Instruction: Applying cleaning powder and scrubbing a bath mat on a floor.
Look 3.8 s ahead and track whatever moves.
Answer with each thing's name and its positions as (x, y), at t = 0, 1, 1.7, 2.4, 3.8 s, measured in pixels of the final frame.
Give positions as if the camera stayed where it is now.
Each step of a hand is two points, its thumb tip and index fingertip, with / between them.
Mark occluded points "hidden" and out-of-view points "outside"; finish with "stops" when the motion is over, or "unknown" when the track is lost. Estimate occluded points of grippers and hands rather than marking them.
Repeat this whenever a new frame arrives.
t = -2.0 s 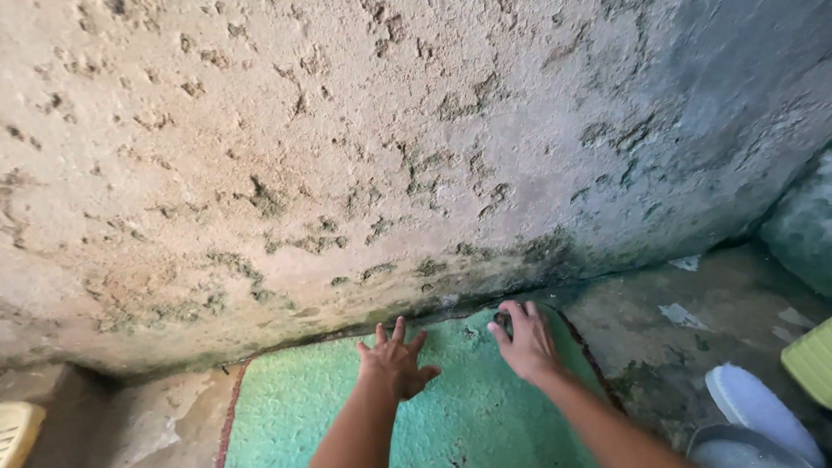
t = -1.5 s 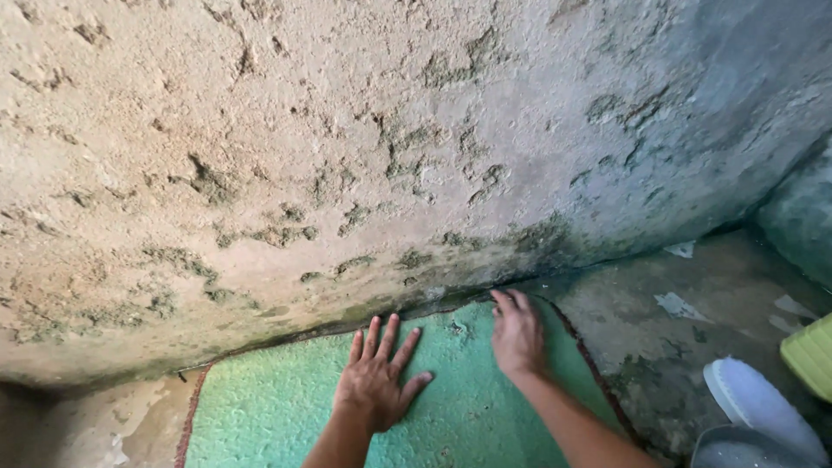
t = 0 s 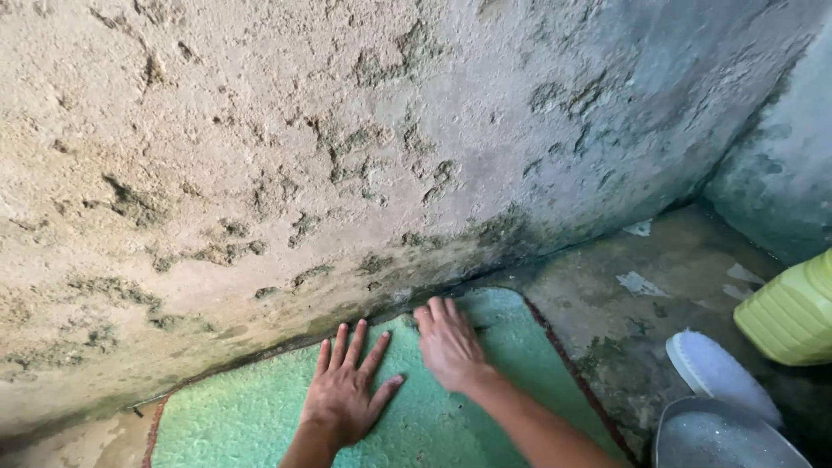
dark wet scrubbing rag: (413, 322) hidden (468, 334) hidden hidden
left hand: (399, 377)/(383, 329) (406, 377)/(389, 333) (430, 391)/(410, 342) (446, 368)/(441, 327) (432, 389)/(433, 347)
right hand: (426, 335)/(425, 319) (483, 354)/(463, 316) (485, 374)/(454, 333) (458, 368)/(448, 333) (454, 380)/(462, 358)

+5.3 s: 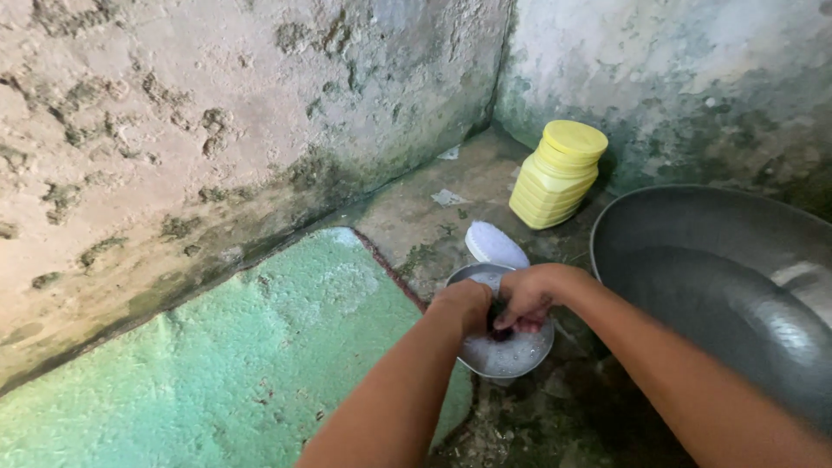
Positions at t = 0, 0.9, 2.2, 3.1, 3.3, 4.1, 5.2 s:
dark wet scrubbing rag: (499, 320) hidden (504, 286) (491, 308) (486, 304) (509, 310) (511, 291)
small metal bowl: (501, 325) (501, 325) (501, 325) (501, 325) (501, 325) (505, 301) (515, 272)
left hand: (486, 327)/(482, 315) (483, 323)/(479, 308) (510, 253)/(506, 269) (352, 280)/(350, 279) (384, 305)/(372, 300) (457, 287)/(457, 281) (493, 261)/(473, 252)
right hand: (501, 329)/(512, 328) (483, 327)/(478, 287) (513, 224)/(477, 262) (464, 280)/(483, 283) (457, 277)/(482, 292) (480, 281)/(499, 290) (490, 255)/(502, 262)

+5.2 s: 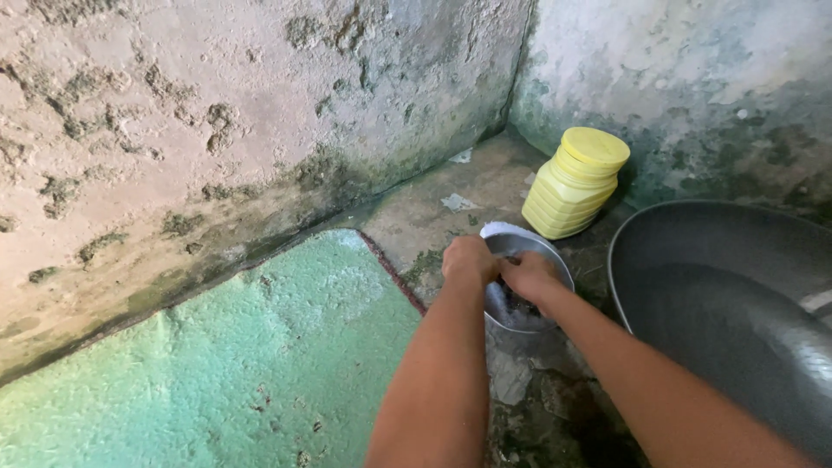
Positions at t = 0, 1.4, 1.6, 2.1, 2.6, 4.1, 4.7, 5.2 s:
dark wet scrubbing rag: (517, 299) (335, 316) hidden hidden hidden (352, 343) hidden hidden
left hand: (499, 266)/(479, 255) (291, 322)/(273, 304) (286, 344)/(260, 310) (281, 342)/(264, 309) (279, 342)/(268, 310) (301, 353)/(284, 320) (305, 356)/(287, 320) (314, 356)/(298, 322)
right hand: (497, 259)/(509, 267) (319, 329)/(335, 311) (332, 311)/(342, 297) (309, 336)/(318, 326) (299, 346)/(308, 331) (350, 350)/(357, 333) (344, 358)/(356, 343) (371, 344)/(386, 338)

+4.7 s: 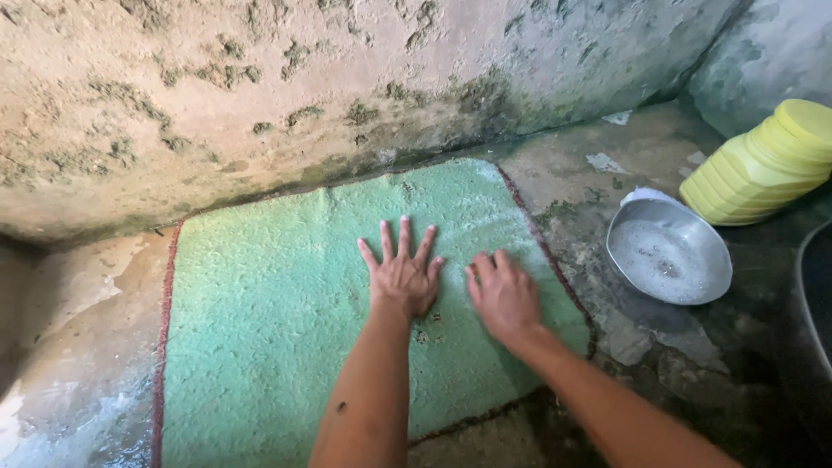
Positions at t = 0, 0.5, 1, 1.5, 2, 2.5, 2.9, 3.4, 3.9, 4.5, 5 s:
left hand: (439, 258)/(428, 225) (447, 261)/(437, 229) (479, 276)/(477, 245) (481, 276)/(481, 244) (484, 281)/(478, 244) (494, 296)/(482, 251) (495, 296)/(482, 250) (494, 295)/(480, 249) (492, 295)/(481, 249) (473, 295)/(474, 256) (428, 282)/(429, 247)
right hand: (472, 272)/(484, 263) (498, 268)/(511, 268) (536, 267)/(548, 270) (533, 276)/(549, 276) (534, 293)/(547, 291) (544, 299)/(554, 297) (506, 334)/(515, 328) (500, 327)/(518, 330) (483, 350)/(499, 356) (466, 350)/(485, 352) (426, 298)/(441, 304)

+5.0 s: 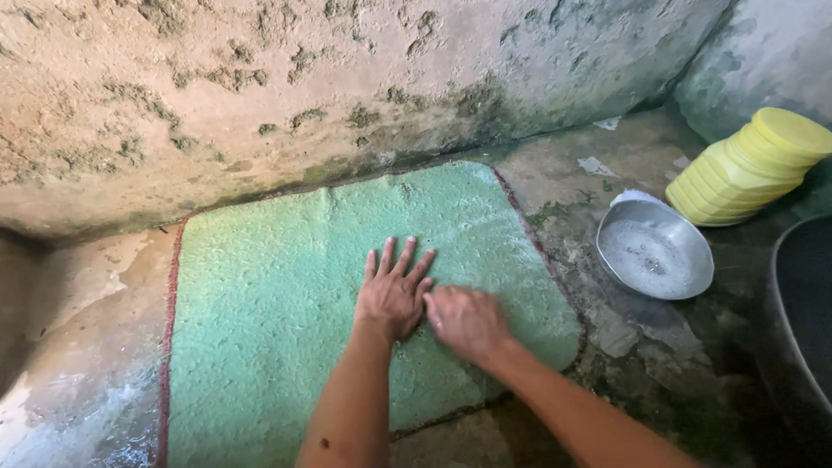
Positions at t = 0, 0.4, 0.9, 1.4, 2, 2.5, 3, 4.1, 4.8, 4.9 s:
left hand: (431, 282)/(431, 249) (421, 275)/(415, 242) (412, 271)/(405, 234) (401, 261)/(399, 229) (404, 243)/(398, 214) (392, 232)/(388, 204) (389, 227)/(390, 203) (390, 206)/(390, 185) (398, 227)/(394, 202) (400, 231)/(395, 204)
right hand: (430, 298)/(444, 304) (440, 264)/(454, 269) (409, 300)/(426, 298) (406, 243)/(419, 253) (465, 212)/(479, 221) (437, 231)/(423, 205) (419, 225)/(407, 204) (412, 191)/(405, 170) (422, 224)/(416, 200) (433, 228)/(423, 203)

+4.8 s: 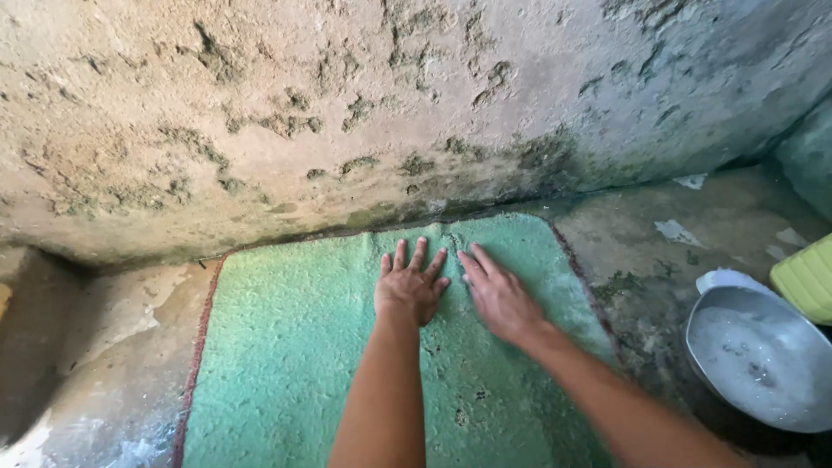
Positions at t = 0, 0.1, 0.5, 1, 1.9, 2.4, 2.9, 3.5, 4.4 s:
dark wet scrubbing rag: hidden hidden hidden hidden (786, 349) (800, 332) (824, 315) outside (733, 356)
left hand: (450, 278)/(447, 248) (451, 282)/(448, 250) (455, 286)/(453, 254) (461, 292)/(456, 257) (793, 337)/(738, 311) (773, 320)/(746, 274) (799, 269)/(737, 281) outside (719, 369)/(730, 347)
right hand: (476, 277)/(472, 249) (488, 282)/(480, 252) (480, 291)/(480, 261) (574, 269)/(572, 250) (786, 316)/(791, 325) (805, 299)/(820, 308) outside outside (742, 381)/(741, 349)

